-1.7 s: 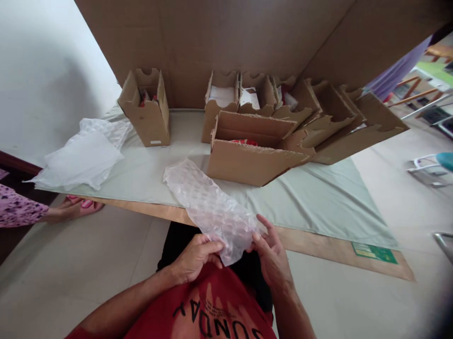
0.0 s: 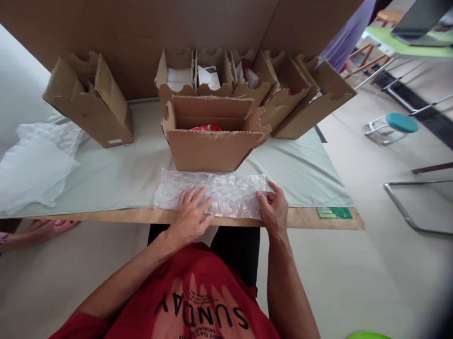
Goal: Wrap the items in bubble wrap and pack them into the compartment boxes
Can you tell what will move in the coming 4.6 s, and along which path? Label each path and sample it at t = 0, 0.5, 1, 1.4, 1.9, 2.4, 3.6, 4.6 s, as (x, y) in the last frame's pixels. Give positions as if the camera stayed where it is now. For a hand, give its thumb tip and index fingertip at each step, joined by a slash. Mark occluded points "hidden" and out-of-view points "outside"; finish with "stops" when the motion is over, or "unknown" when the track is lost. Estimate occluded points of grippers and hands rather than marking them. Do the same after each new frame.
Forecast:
large-cell air cushion wrap sheet: (212, 194) (201, 193) (194, 196) (195, 194) (197, 200) (186, 207) (191, 207) (181, 205)
left hand: (210, 214)/(214, 200) (214, 228)/(218, 214) (197, 225)/(203, 224) (180, 206)/(179, 202) (182, 213)/(183, 218) (171, 214)/(172, 217) (170, 205)/(173, 208) (171, 228)/(172, 206)
right hand: (258, 191)/(266, 182) (237, 202)/(243, 178) (202, 196)/(200, 183) (202, 202)/(194, 189) (221, 191)/(224, 182) (199, 202)/(203, 189) (205, 206)/(212, 189) (197, 231)/(179, 217)

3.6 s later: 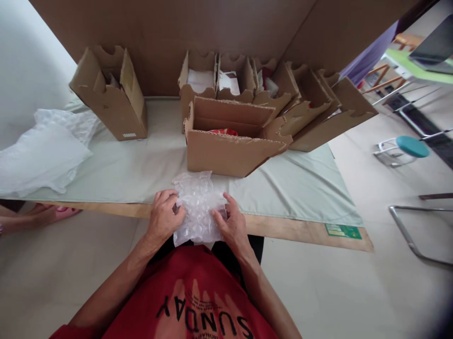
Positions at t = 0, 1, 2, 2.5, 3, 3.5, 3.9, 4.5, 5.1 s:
large-cell air cushion wrap sheet: (198, 209) (190, 205) (189, 211) (194, 214) (193, 210) (195, 204) (199, 204) (196, 205) (196, 209)
left hand: (178, 204)/(181, 207) (180, 228)/(183, 206) (184, 210)/(187, 198) (193, 206)/(200, 198) (181, 232)/(187, 209) (188, 209)/(184, 214) (190, 206)/(184, 211) (191, 205)/(188, 208) (189, 205)/(183, 210)
right hand: (214, 209)/(221, 193) (204, 234)/(188, 218) (209, 238)/(189, 234) (198, 250)/(188, 235) (200, 238)/(197, 224) (205, 218)/(200, 206) (208, 188)/(207, 182) (202, 196)/(203, 201) (206, 210)/(207, 208)

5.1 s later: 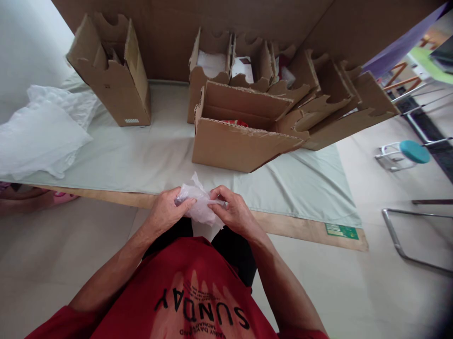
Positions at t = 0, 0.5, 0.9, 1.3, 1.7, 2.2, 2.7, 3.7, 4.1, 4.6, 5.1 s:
large-cell air cushion wrap sheet: (200, 202) (200, 200) (200, 203) (198, 215) (201, 216) (199, 242) (210, 225) (279, 107) (274, 127) (266, 147) (268, 142)
left hand: (193, 198)/(186, 203) (195, 200)/(189, 203) (197, 203)/(189, 197) (198, 225)/(200, 194) (206, 219)/(206, 208) (205, 235)/(206, 225) (221, 222)/(215, 209) (280, 104)/(282, 101) (271, 123)/(283, 113) (275, 132)/(272, 131) (280, 132)/(280, 137)
right hand: (211, 204)/(212, 202) (203, 212)/(208, 191) (208, 212)/(207, 199) (209, 224)/(206, 208) (212, 219)/(209, 193) (208, 233)/(207, 218) (219, 220)/(218, 204) (259, 195)/(257, 186) (263, 194)/(260, 185) (260, 198)/(258, 188) (259, 199)/(257, 190)

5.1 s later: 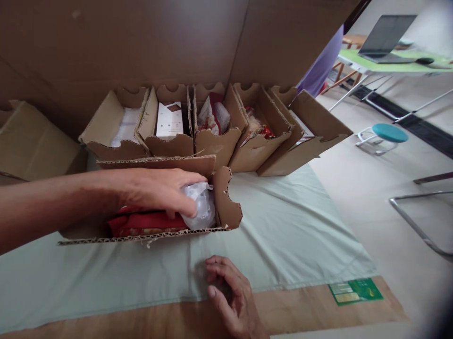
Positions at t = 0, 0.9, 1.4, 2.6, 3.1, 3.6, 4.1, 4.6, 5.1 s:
large-cell air cushion wrap sheet: (200, 205) (203, 198) (203, 202) (85, 124) stops
cardboard compartment box with red packets: (156, 207) (156, 207) (156, 207) (95, 254) (45, 313) outside (19, 241) (21, 215) (61, 171)
left hand: (198, 203)/(211, 199) (203, 199)/(194, 193) (195, 205)/(200, 199) (33, 305)/(56, 251) outside outside (75, 284)/outside (91, 258)/(24, 254) (104, 208)/(60, 201)
right hand: (210, 287)/(205, 272) (209, 289)/(203, 275) (209, 285)/(203, 274) (142, 292)/(175, 232) outside/(172, 259) (42, 268)/(93, 201) (73, 217)/(98, 180) (59, 221)/(79, 186) (103, 233)/(106, 226)

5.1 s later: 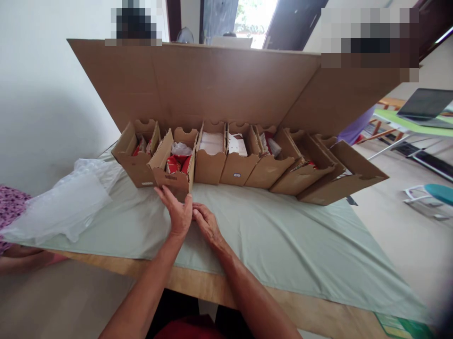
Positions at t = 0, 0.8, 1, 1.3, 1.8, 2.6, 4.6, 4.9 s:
cardboard compartment box with red packets: (176, 165) (178, 154) stops
cardboard compartment box with red and white packets: (137, 153) (137, 153) (140, 151) (135, 164) (118, 207) (212, 223) (247, 196) (247, 196)
clear small-bubble wrap sheet: (62, 206) (62, 206) (62, 206) (62, 206) (62, 206) (62, 206) (132, 229) (165, 243)
left hand: (187, 195)/(163, 184) (161, 174)/(145, 155) (146, 161)/(141, 147) (124, 180)/(129, 178) (50, 264)/(5, 254) (179, 256)/(173, 236) (170, 240)/(170, 224) (217, 288)/(223, 266)
right hand: (194, 210)/(186, 209) (195, 208)/(187, 209) (192, 209)/(186, 211) (191, 209)/(187, 211) (169, 205)/(176, 188) (227, 261)/(242, 236) (253, 230)/(260, 218) (259, 234)/(268, 222)

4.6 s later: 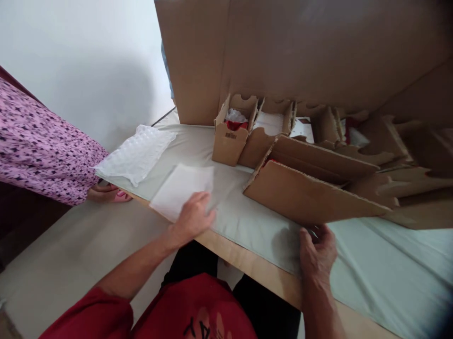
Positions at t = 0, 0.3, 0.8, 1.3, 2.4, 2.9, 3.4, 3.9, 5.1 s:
cardboard compartment box with red and white packets: (315, 184) (315, 184) (315, 184) (315, 184) (378, 210) stops
clear small-bubble wrap sheet: (183, 191) (208, 210) (210, 209) (230, 228) (241, 229) (241, 229) (252, 232) (246, 234) (249, 227)
left hand: (212, 209)/(213, 197) (252, 264)/(262, 247) (219, 228)/(215, 216) (202, 208)/(199, 210) unknown
right hand: (300, 227)/(311, 218) (308, 233)/(323, 225) (237, 216)/(239, 217) (264, 241)/(261, 245) (407, 240)/(417, 240) (315, 255)/(317, 248) (314, 263)/(325, 248) (317, 276)/(323, 257) (317, 272)/(316, 278)

